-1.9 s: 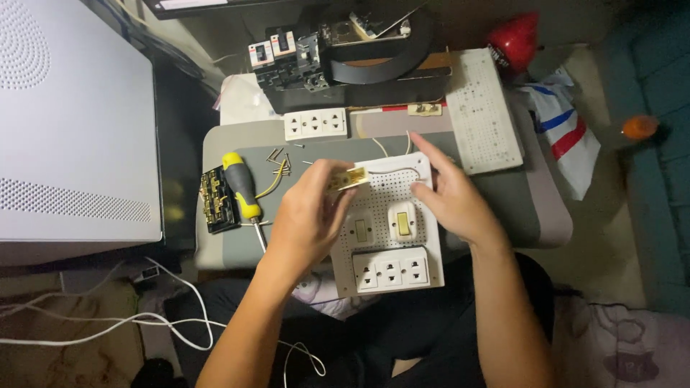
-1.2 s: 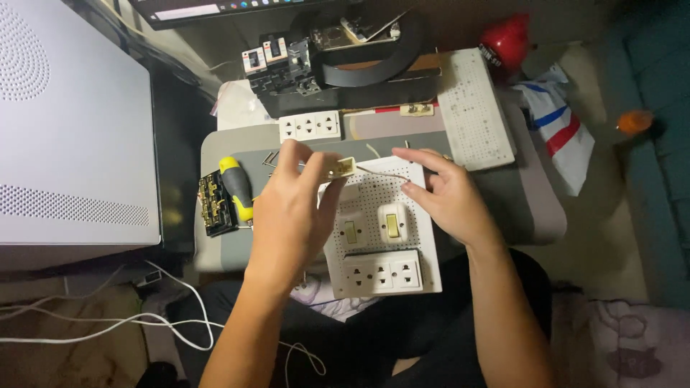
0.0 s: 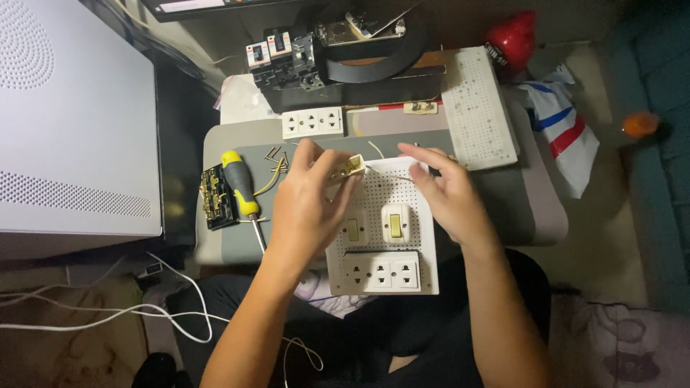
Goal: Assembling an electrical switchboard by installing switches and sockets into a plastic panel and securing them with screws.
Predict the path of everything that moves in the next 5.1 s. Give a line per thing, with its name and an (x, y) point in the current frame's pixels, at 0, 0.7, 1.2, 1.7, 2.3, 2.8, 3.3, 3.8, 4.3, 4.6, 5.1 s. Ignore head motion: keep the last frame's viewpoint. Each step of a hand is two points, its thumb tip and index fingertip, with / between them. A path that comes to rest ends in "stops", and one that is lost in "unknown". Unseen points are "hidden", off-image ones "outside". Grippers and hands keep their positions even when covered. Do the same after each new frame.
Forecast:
cream fuse holder with wires: (347, 168) (358, 165) (379, 185) (401, 179) (399, 164) (408, 157) (406, 158) (400, 164) (398, 174) (398, 176) (394, 184)
left hand: (355, 178)/(352, 163) (359, 181)/(358, 164) (381, 202)/(383, 181) (390, 201)/(397, 170) (351, 188)/(356, 181) (369, 173)/(370, 168) (375, 182)/(371, 178) (364, 184)/(366, 183) (364, 189)/(364, 185) (363, 191)/(363, 185) (368, 202)/(368, 182)
right hand: (406, 166)/(399, 145) (421, 163)/(406, 139) (403, 176)/(412, 138) (406, 198)/(394, 166) (405, 173)/(398, 161) (413, 163)/(401, 151) (410, 165)/(397, 154) (403, 176)/(400, 155) (397, 188)/(393, 166) (400, 190)/(391, 167) (399, 196)/(391, 174)

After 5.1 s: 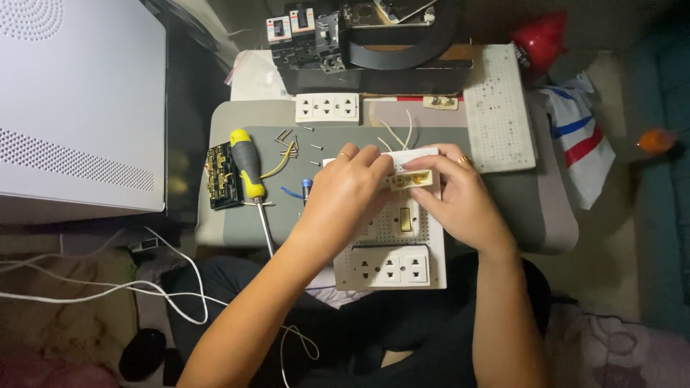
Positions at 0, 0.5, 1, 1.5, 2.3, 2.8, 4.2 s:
left hand: (382, 195)/(385, 174) (387, 193)/(388, 180) (385, 193)/(383, 184) (380, 193)/(381, 186) (283, 182)/(280, 173) (261, 165)/(241, 149) (309, 152)/(315, 147)
right hand: (414, 191)/(408, 168) (407, 193)/(416, 170) (414, 179)/(413, 171) (415, 181)/(422, 165) stops

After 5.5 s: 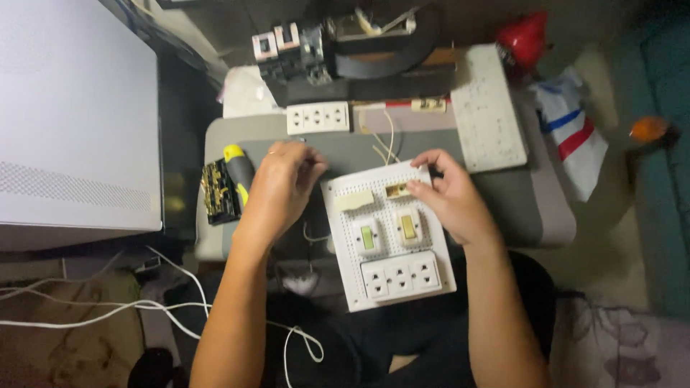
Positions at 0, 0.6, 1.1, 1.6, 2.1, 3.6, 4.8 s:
yellow and grey screwdriver: (238, 172) (238, 172) (238, 172) (238, 172) (238, 172) (242, 162) (375, 145)
left hand: (323, 168)/(318, 167) (406, 194)/(402, 192) (408, 195)/(404, 191) (400, 189)/(398, 183) (399, 186)/(396, 176) (253, 178)/(225, 159) (395, 168)/(360, 110)
right hand: (410, 187)/(415, 164) (415, 188)/(415, 168) (413, 188)/(415, 167) (412, 188)/(415, 176) (413, 181)/(418, 175) (405, 179)/(413, 176) (402, 176)/(409, 181)

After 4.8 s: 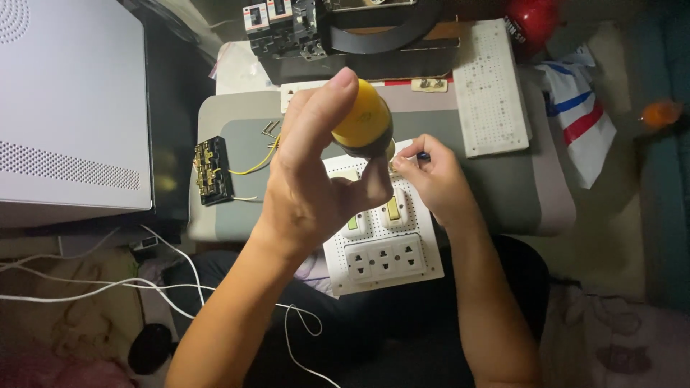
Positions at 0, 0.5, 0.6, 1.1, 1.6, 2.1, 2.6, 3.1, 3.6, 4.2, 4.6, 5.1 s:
yellow and grey screwdriver: (362, 124) (372, 125) (372, 125) (376, 123) (381, 123) (372, 119) (387, 102) (376, 87) (398, 107) (421, 142) hidden hidden
left hand: (385, 149)/(343, 84) (390, 147)/(354, 91) (393, 150)/(354, 90) (390, 146)/(362, 88) (384, 153)/(376, 91) (380, 141)/(358, 83) (412, 132)/(381, 55) (404, 117)/(365, 41) (399, 132)/(408, 55) (424, 150)/(439, 96) (460, 126)/(448, 81) (502, 141)/(455, 103)
right hand: (397, 159)/(405, 165) (397, 159)/(405, 164) (398, 159)/(405, 164) (399, 160)/(406, 165) (398, 160)/(406, 164) (398, 159)/(407, 167) (398, 163)/(409, 165) (397, 160)/(407, 167) (401, 160)/(405, 162) (406, 155)/(399, 140) (407, 156)/(398, 144) (404, 158)/(393, 147)

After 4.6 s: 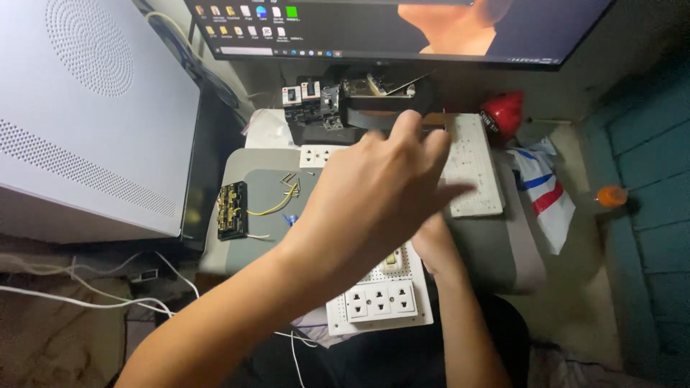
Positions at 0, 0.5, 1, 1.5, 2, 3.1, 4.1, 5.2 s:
white perforated switchboard panel: (379, 269) (380, 273) (379, 275) (381, 283) (378, 274) (381, 271) (378, 270) (376, 265)
left hand: (441, 181)/(433, 152) (470, 194)/(438, 166) (417, 188)/(435, 167) (415, 183)/(441, 168) (420, 174)/(431, 173) (438, 183)/(425, 168) (445, 192)/(426, 155) (437, 189)/(406, 159)
right hand: (401, 208)/(394, 199) (398, 210)/(389, 200) (399, 211)/(390, 200) (400, 212)/(390, 201) (398, 213)/(389, 199) (401, 215)/(389, 200) (395, 214)/(392, 205) (396, 226)/(396, 217)

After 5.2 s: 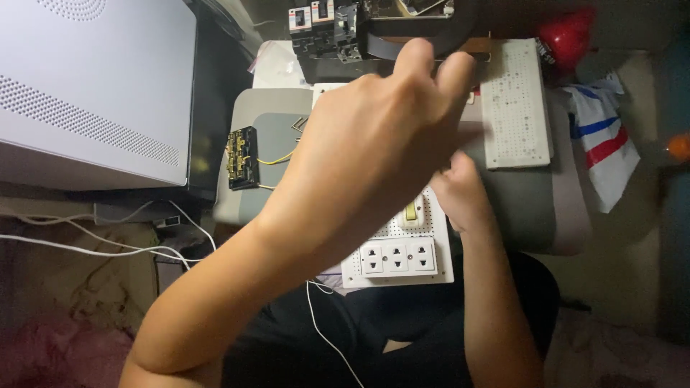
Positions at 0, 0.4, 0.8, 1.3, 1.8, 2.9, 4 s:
white perforated switchboard panel: (397, 221) (398, 229) (394, 221) (394, 224) (395, 225) (389, 215) (413, 195)
cream fuse holder with wires: hidden hidden hidden hidden hidden (407, 172) (443, 158)
yellow and grey screwdriver: hidden hidden hidden hidden hidden (270, 116) (249, 127)
small blue and black screwdriver: hidden hidden hidden hidden hidden (312, 194) (341, 181)
left hand: (477, 134)/(440, 93) (445, 144)/(482, 111) (459, 143)/(472, 111) (449, 161)/(505, 111) (444, 159)/(503, 121) (291, 130)/(274, 97) (337, 193)/(324, 180)
right hand: (421, 179)/(422, 168) (421, 180)/(424, 170) (420, 161)/(419, 148) (431, 156)/(414, 149) (425, 161)/(415, 141) (413, 166)/(423, 155) (455, 149)/(462, 143)

